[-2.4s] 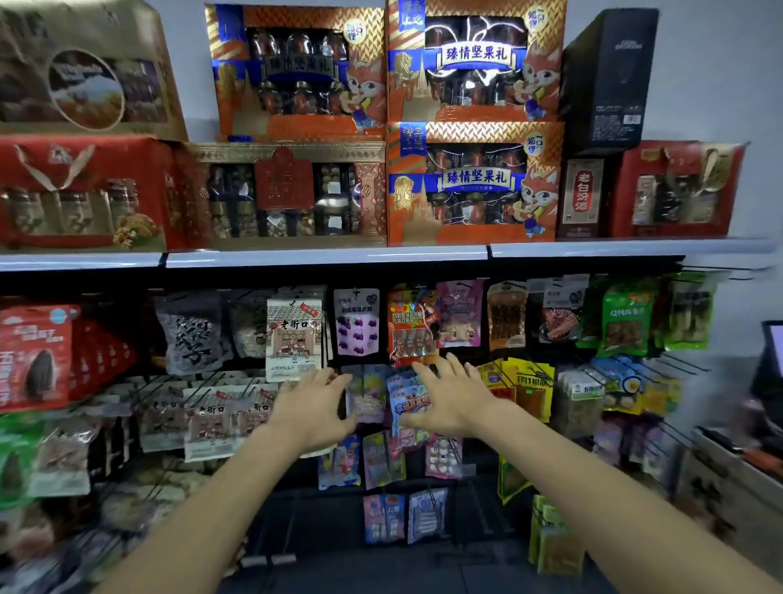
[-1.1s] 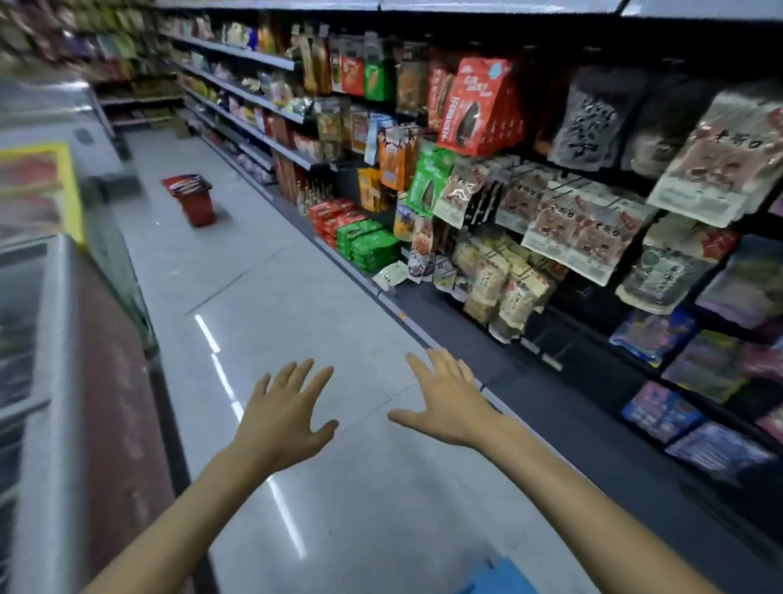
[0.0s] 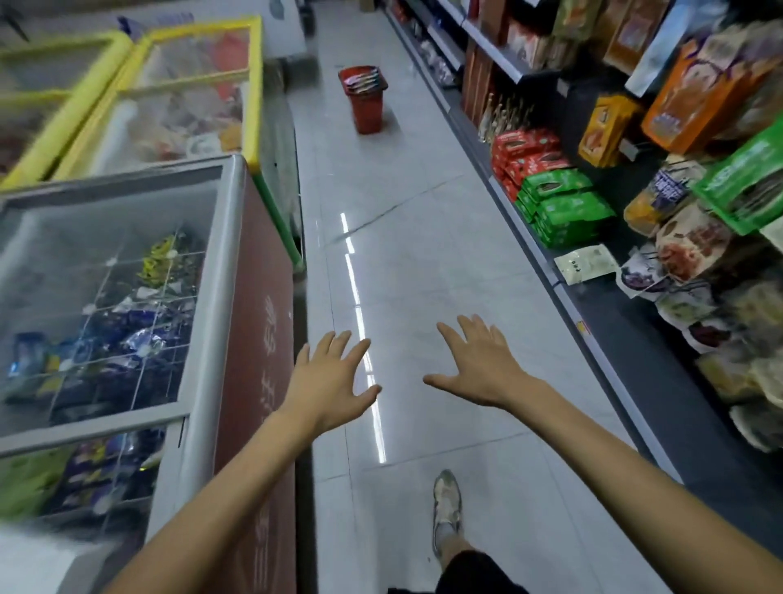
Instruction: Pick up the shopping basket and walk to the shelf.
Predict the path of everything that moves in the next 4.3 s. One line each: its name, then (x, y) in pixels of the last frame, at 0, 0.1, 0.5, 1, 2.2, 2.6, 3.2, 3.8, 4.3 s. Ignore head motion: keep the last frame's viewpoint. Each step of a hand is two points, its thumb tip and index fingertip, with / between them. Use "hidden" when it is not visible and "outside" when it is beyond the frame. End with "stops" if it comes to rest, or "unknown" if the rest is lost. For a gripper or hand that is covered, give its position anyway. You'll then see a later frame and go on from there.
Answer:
left hand: (379, 384)/(367, 334) (389, 341)/(375, 297) (387, 254)/(372, 229) (340, 173)/(328, 157) (316, 54)/(307, 48) (298, 29)/(292, 26) (299, 9)/(296, 4) outside outside
right hand: (426, 372)/(443, 318) (435, 331)/(451, 285) (434, 250)/(444, 218) (376, 164)/(382, 142) (340, 50)/(344, 40) (321, 32)/(326, 23) (323, 13)/(329, 7) outside/(329, 1) (327, 0)/(340, 1)

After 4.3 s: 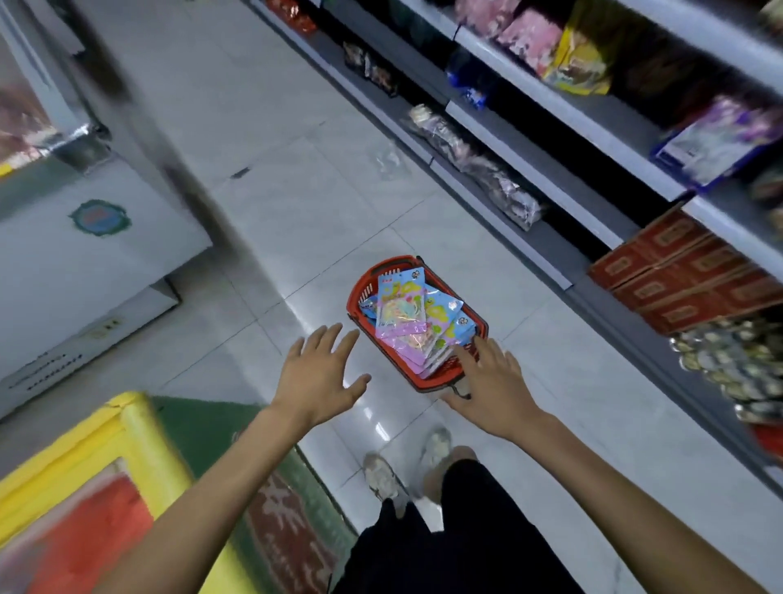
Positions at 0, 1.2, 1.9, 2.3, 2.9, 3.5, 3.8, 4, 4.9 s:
red shopping basket: (416, 323) (416, 323) (410, 326) (421, 339) (528, 416) outside outside outside outside
blue and pink marshmallow candy bag: (401, 301) (401, 301) (400, 302) (412, 314) (533, 372) outside outside outside outside
left hand: (370, 373)/(354, 327) (378, 293)/(378, 268) (375, 279)/(369, 277) (389, 280)/(379, 277) (529, 307)/(521, 290) outside outside outside outside
right hand: (440, 391)/(459, 343) (434, 352)/(450, 358) (460, 363)/(464, 364) (475, 377)/(474, 389) (589, 530)/(590, 554) outside outside outside outside

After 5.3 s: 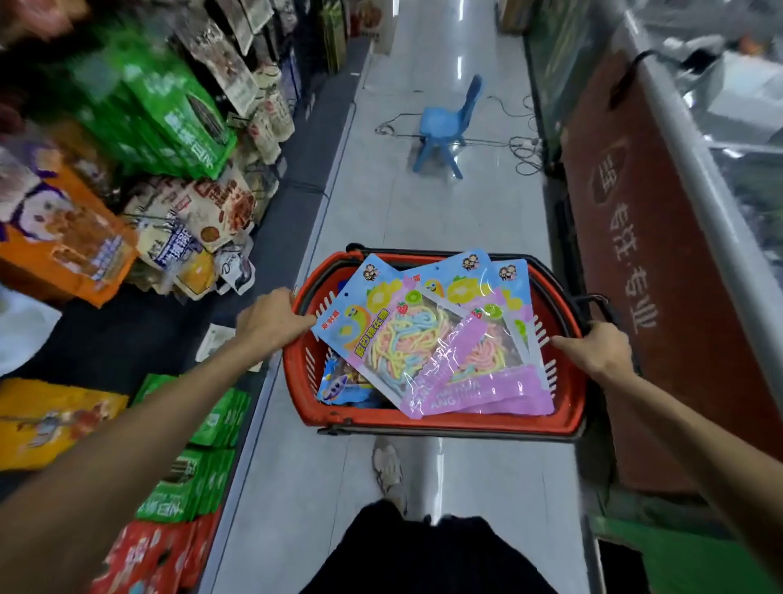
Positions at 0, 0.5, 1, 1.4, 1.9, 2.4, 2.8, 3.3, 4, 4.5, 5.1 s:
red shopping basket: (436, 343) (443, 214) (457, 141) (444, 98) (431, 58) (410, 44) (378, 30) (373, 31) (384, 53) (379, 88) (376, 113)
blue and pink marshmallow candy bag: (398, 332) (414, 195) (433, 121) (423, 81) (413, 42) (395, 35) (365, 24) (363, 28) (380, 51) (374, 88) (371, 114)
left hand: (316, 319)/(293, 314) (357, 172)/(336, 180) (389, 103)/(369, 106) (385, 64)/(369, 79) (385, 26)/(372, 42) (367, 27)/(358, 49) (342, 23)/(334, 33) (349, 25)/(348, 38) (369, 44)/(372, 54) (366, 78)/(368, 94) (362, 115)/(362, 123)
right hand: (550, 339)/(572, 344) (535, 198)/(551, 204) (532, 114)/(546, 116) (505, 62)/(517, 67) (479, 14)/(488, 21) outside outside outside (380, 15)/(384, 15) (377, 53)/(381, 54) (378, 79)/(380, 81)

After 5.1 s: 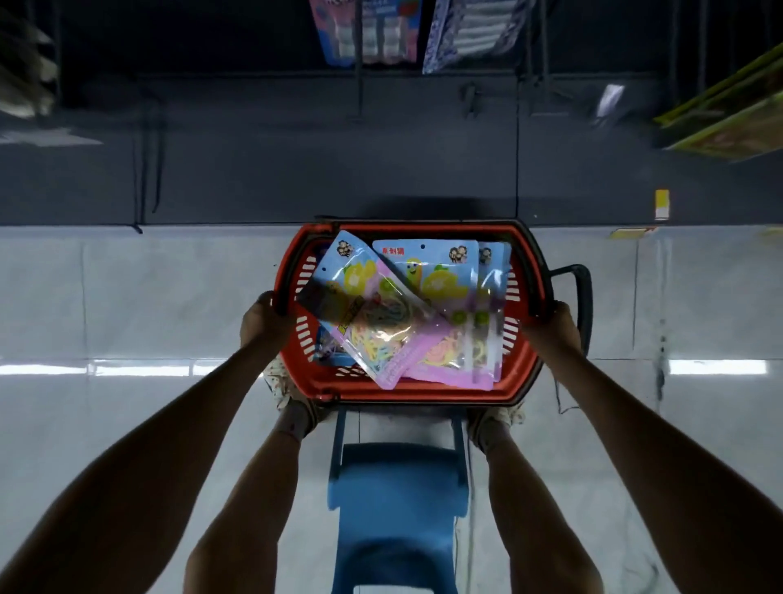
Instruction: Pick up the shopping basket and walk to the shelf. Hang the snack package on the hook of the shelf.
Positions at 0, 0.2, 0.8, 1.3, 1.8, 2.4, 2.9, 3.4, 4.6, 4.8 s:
red shopping basket: (412, 314) (411, 311) (414, 315) (414, 315) (414, 315) (414, 315) (415, 304) (419, 289) stops
blue and pink marshmallow candy bag: (371, 307) (373, 306) (373, 306) (373, 306) (373, 306) (373, 306) (373, 295) (377, 279) (381, 287) (381, 290)
left hand: (293, 297)/(282, 297) (291, 316)/(283, 306) (377, 330)/(361, 286) (388, 296)/(397, 267) (319, 324)/(311, 286) (309, 309)/(286, 269) (298, 278)/(284, 261) (301, 265)/(285, 250) (374, 270)/(351, 219) (360, 247)/(343, 219)
right hand: (520, 316)/(533, 318) (521, 320)/(536, 310) (440, 330)/(447, 304) (441, 292)/(451, 261) (463, 317)/(476, 295) (524, 315)/(550, 285) (526, 304)/(555, 276) (527, 278)/(562, 248) (450, 293)/(450, 272) (450, 289)/(450, 274)

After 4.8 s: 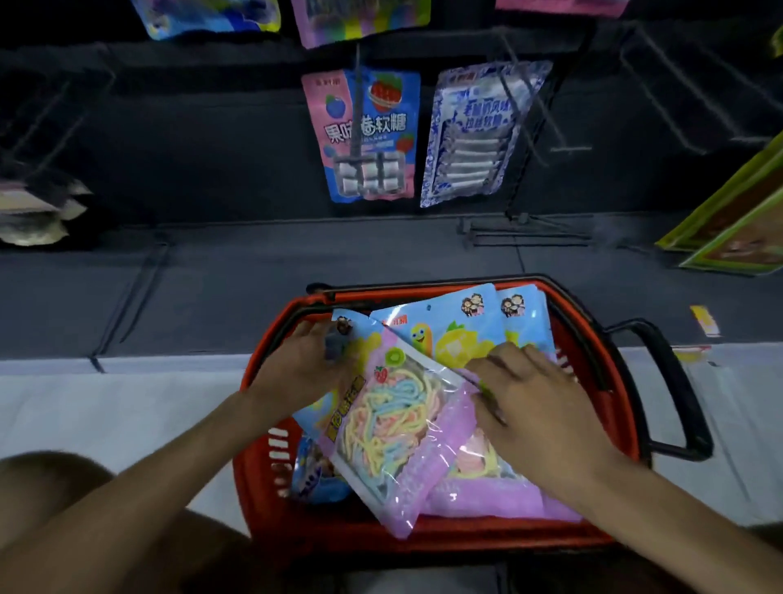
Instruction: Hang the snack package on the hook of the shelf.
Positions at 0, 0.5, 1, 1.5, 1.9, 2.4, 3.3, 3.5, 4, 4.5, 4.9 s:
blue and pink marshmallow candy bag: (382, 414) (380, 403) (384, 363) (354, 149) hidden hidden hidden hidden hidden hidden hidden
left hand: (354, 358)/(336, 328) (335, 308)/(337, 314) (343, 228)/(353, 201) (311, 226)/(308, 186) outside unknown
right hand: (483, 398)/(479, 379) (452, 387)/(460, 383) (429, 383)/(441, 378) (427, 211)/(438, 212) outside unknown

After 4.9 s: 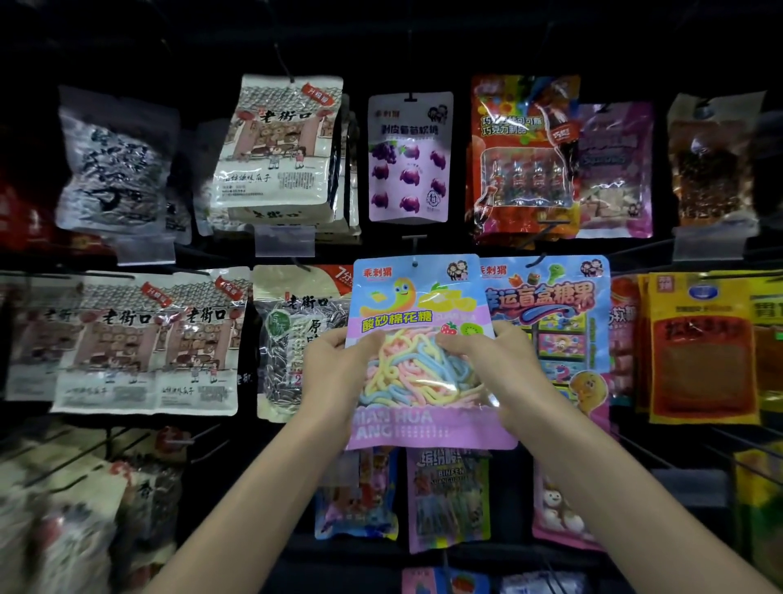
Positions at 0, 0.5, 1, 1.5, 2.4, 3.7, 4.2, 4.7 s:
blue and pink marshmallow candy bag: (423, 352) (417, 343) (418, 340) (416, 334) (415, 332) (413, 330) (438, 360) hidden
left hand: (385, 335)/(382, 340) (395, 330)/(382, 338) (402, 341)/(390, 343) (406, 342)/(375, 320) (402, 354)/(386, 318) (389, 347)/(390, 336) (451, 477)/(433, 419) outside
right hand: (435, 339)/(460, 341) (439, 322)/(467, 332) (435, 336)/(464, 341) (436, 336)/(457, 338) (423, 358)/(437, 324) (414, 363)/(428, 326) (479, 464)/(487, 390) outside

